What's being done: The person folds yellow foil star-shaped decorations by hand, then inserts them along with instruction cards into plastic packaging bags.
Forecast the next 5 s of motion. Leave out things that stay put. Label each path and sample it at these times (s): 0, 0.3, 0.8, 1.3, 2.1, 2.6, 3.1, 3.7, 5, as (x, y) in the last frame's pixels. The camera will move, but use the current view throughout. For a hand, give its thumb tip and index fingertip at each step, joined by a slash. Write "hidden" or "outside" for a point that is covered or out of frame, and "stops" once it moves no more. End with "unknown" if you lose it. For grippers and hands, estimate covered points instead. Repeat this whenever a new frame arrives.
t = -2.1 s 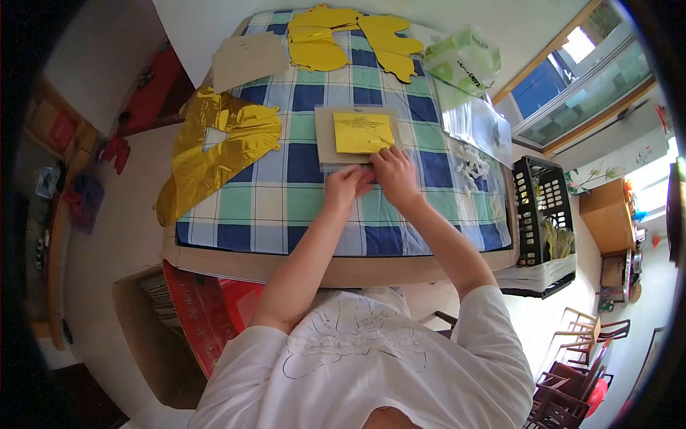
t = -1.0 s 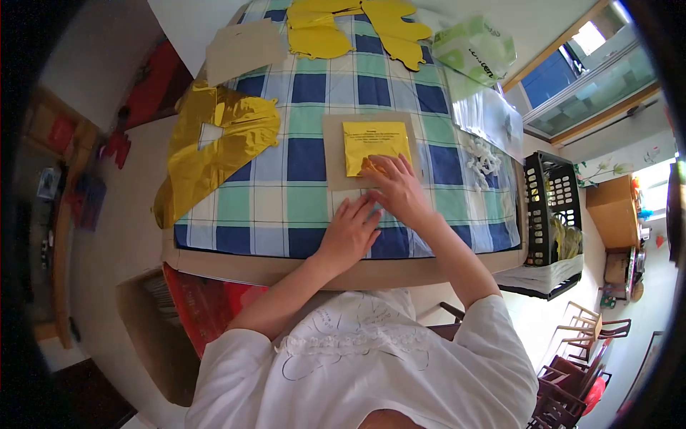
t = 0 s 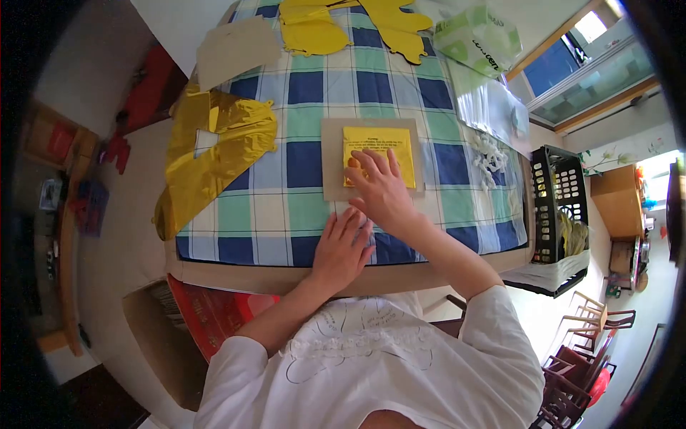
left hand: (370, 249)/(367, 226) (371, 249)/(367, 225) (370, 199)/(372, 186) (375, 200)/(382, 187) (419, 205)/(417, 199) (390, 207)/(385, 207) (108, 163)/(117, 155) (270, 165)/(267, 162) (334, 124)/(337, 114)
right hand: (356, 198)/(348, 173) (355, 193)/(350, 170) (427, 203)/(422, 187) (432, 191)/(429, 180) (423, 190)/(428, 186) (426, 191)/(431, 184) (426, 191)/(420, 187) (420, 198)/(422, 192) (379, 214)/(381, 189)

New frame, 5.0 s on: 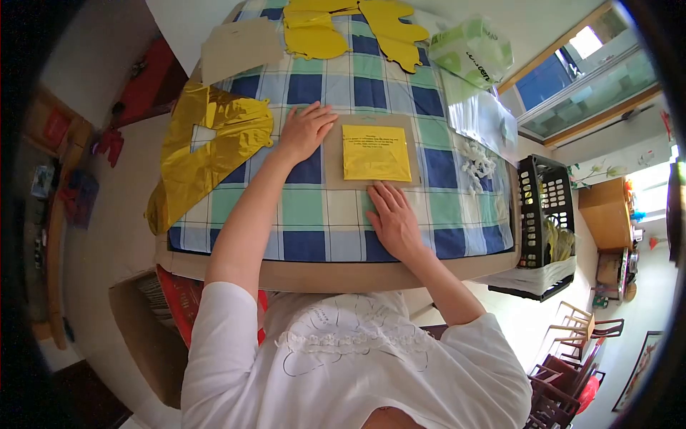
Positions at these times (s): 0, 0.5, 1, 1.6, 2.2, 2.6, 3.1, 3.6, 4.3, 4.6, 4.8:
clear bag with card and folded gold foil: (373, 152) (373, 155) (371, 157) (371, 163) (370, 168) (369, 168) (371, 165) (376, 166) stops
left hand: (330, 125)/(333, 115) (330, 117)/(324, 111) (336, 116)/(331, 116) (339, 120)/(335, 120) (347, 202)/(353, 181) (339, 198)/(351, 178) (342, 183)/(347, 175) (343, 179)/(349, 172) stops
right hand: (370, 213)/(372, 188) (371, 217)/(372, 191) (370, 217)/(372, 193) (369, 224)/(371, 198) (381, 220)/(378, 202) (377, 219)/(372, 199) (366, 223)/(357, 200) (338, 219)/(343, 192) (351, 215)/(345, 195) (351, 206)/(348, 187) (353, 205)/(352, 185)

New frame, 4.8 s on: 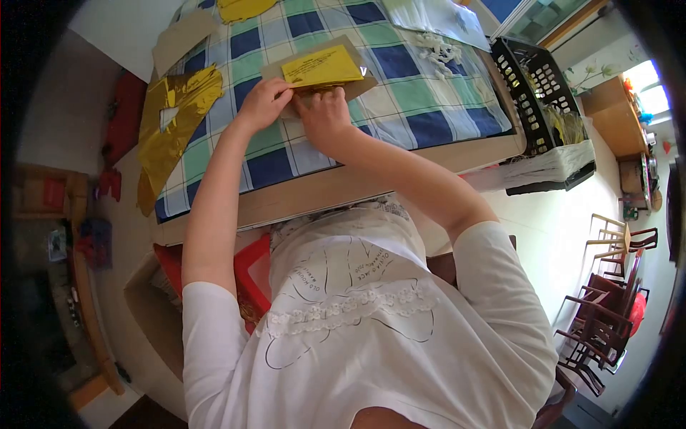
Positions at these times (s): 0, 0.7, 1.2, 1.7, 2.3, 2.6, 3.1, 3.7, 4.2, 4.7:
left hand: (289, 92)/(293, 88) (288, 91)/(292, 88) (289, 91)/(293, 87) (289, 91)/(292, 87) (288, 91)/(292, 88) (288, 92)/(293, 87) (289, 92)/(292, 88) (291, 95)/(294, 89) (295, 107)/(298, 91) (361, 149)/(360, 127)
right hand: (311, 118)/(304, 101) (308, 124)/(296, 108) (307, 120)/(297, 108) (305, 116)/(302, 101) (303, 115)/(301, 100) (303, 116)/(302, 103) (303, 115)/(302, 104) (310, 121)/(309, 110) (353, 110)/(336, 101) (359, 96)/(359, 76)

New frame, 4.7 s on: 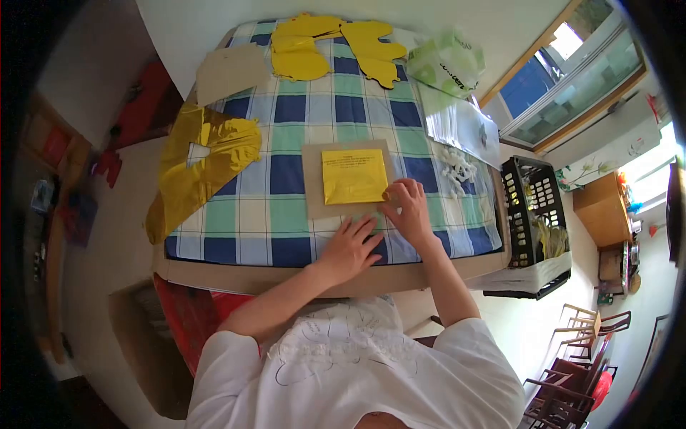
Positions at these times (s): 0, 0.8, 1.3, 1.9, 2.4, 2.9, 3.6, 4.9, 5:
left hand: (375, 256)/(380, 236) (365, 266)/(372, 244) (364, 264)/(379, 240) (367, 263)/(377, 237) (367, 265)/(374, 237) (367, 263)/(373, 237) (365, 239)/(375, 223) (331, 217)/(329, 213) (328, 215)/(328, 210)
right hand: (384, 206)/(390, 190) (366, 217)/(365, 200) (494, 189)/(497, 191) (426, 222)/(426, 214) (396, 222)/(396, 210) (392, 216)/(398, 213) (401, 232)/(391, 214) (390, 208)/(389, 202) (390, 208)/(390, 199)

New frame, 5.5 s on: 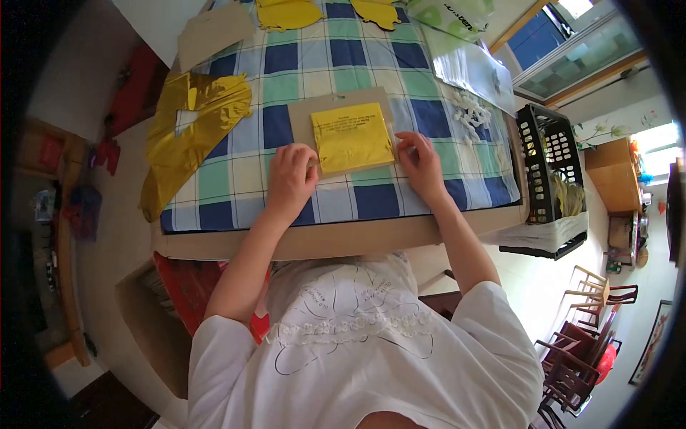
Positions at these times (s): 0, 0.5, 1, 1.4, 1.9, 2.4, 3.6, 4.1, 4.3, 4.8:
clear bag with card and folded gold foil: (346, 134) (345, 136) (346, 135) (347, 134) (345, 137) (113, 305) (208, 319) hidden hidden hidden
gold foil letter A balloon: (196, 132) (196, 132) (196, 132) (196, 132) (196, 132) (196, 132) (196, 132) (196, 132) (196, 132) (186, 143)
right hand: (404, 154)/(400, 136) (410, 150)/(408, 140) (358, 184)/(356, 159) (400, 170)/(403, 147) (402, 171)/(405, 145) (403, 167)/(402, 145) (402, 167)/(400, 146) (374, 161)/(368, 139) (321, 143)/(312, 122) (237, 118)/(222, 102)

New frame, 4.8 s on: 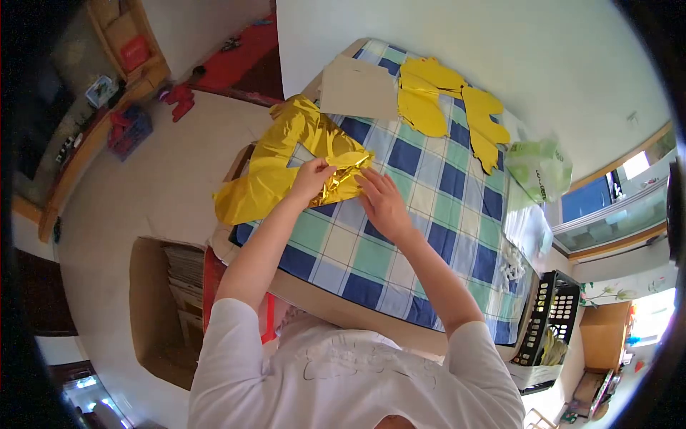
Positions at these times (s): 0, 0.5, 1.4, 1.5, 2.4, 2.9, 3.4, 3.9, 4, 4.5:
gold foil letter A balloon: (287, 172) (256, 151) (177, 50) (258, 46) (440, 222) stops
gold foil letter E balloon: (485, 127) (485, 127) (485, 127) (485, 127) (485, 127) (485, 127) (486, 123) (487, 124) (497, 114) (499, 113)
left hand: (336, 168)/(333, 170) (215, 136)/(222, 136) (205, 46)/(200, 37) (302, 73)/(290, 57) (417, 244)/(428, 216) (446, 217)/(455, 193) (480, 183)/(485, 163) (484, 174)/(484, 158) (484, 172)/(483, 156) (499, 158)/(499, 141)
right hand: (361, 198)/(358, 177) (350, 194)/(347, 180) (352, 198)/(348, 182) (355, 209)/(349, 189) (467, 259)/(477, 242) (496, 184)/(496, 179) (488, 163)/(491, 167) (497, 157)/(500, 163) (523, 143)/(521, 148) (522, 143)/(524, 146)

